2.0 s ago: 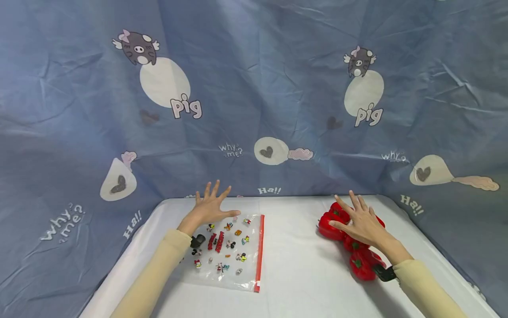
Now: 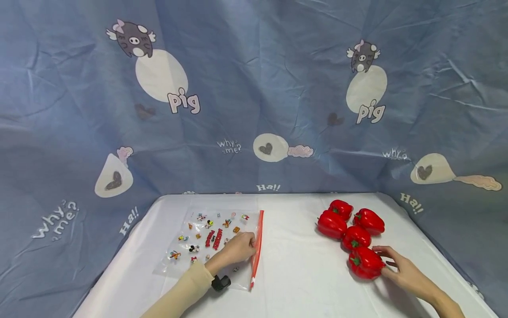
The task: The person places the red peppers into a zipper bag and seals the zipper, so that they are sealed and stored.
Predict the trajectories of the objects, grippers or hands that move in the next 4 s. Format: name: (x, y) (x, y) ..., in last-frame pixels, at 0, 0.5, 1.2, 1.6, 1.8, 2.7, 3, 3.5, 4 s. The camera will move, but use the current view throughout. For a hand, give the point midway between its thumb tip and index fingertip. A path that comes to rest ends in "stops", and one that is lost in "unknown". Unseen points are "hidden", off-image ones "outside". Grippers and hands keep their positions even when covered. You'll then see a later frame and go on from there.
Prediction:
red bell pepper: (365, 263) (364, 264) (354, 262) (342, 254) (334, 250) (298, 236) (286, 236) (277, 239) (276, 243)
right hand: (369, 259) (363, 264) (353, 261) (341, 253) (333, 248) (298, 236) (286, 235) (276, 238) (274, 242)

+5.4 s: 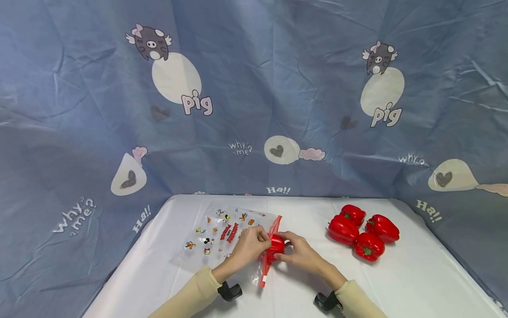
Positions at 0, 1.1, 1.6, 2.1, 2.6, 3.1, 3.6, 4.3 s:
red bell pepper: (272, 247) (257, 258) stops
right hand: (269, 244) (258, 254) (258, 253) (260, 252) (275, 249) (284, 247) (292, 242) (312, 227)

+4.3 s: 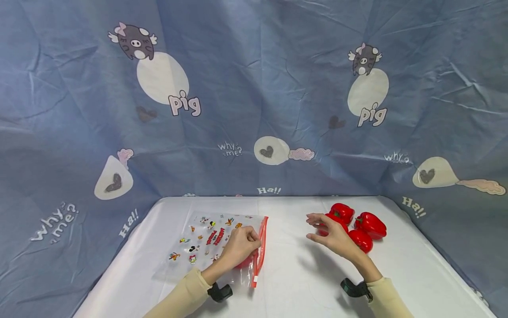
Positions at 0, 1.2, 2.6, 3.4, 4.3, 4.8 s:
red bell pepper: (332, 226) (333, 227) (333, 228) (330, 222) (314, 226) (304, 229)
right hand: (302, 226) (328, 218) (331, 225) (329, 220) (313, 224) (303, 228)

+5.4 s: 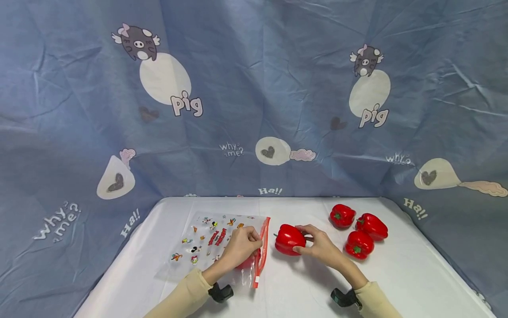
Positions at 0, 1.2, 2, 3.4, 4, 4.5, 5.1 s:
red bell pepper: (246, 261) (246, 261) (246, 261) (232, 251) (225, 251) (218, 251) (214, 251)
red bell pepper: (291, 239) (277, 253) (275, 255) (266, 252) (257, 255) (251, 258) (247, 260)
right hand: (289, 238) (276, 250) (275, 251) (267, 250) (258, 251) (254, 253) (252, 255)

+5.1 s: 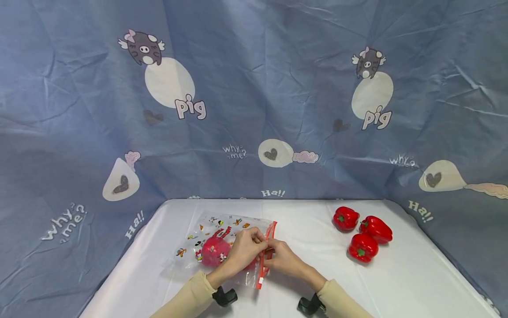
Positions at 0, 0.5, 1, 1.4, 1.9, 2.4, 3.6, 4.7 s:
right hand: (255, 257) (255, 256) (267, 256) (280, 256) (299, 253) (318, 248) (362, 238) (362, 241)

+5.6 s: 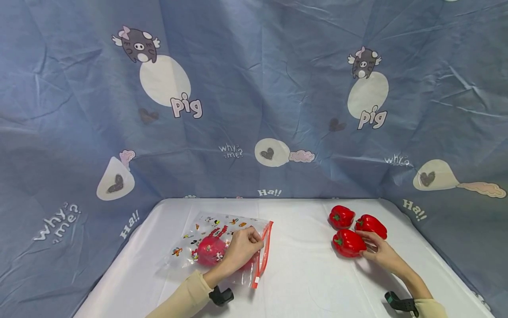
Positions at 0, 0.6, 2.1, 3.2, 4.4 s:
red bell pepper: (349, 243) (348, 243) (328, 243) (298, 241) (277, 245)
right hand: (351, 241) (350, 243) (330, 241) (300, 239) (277, 242)

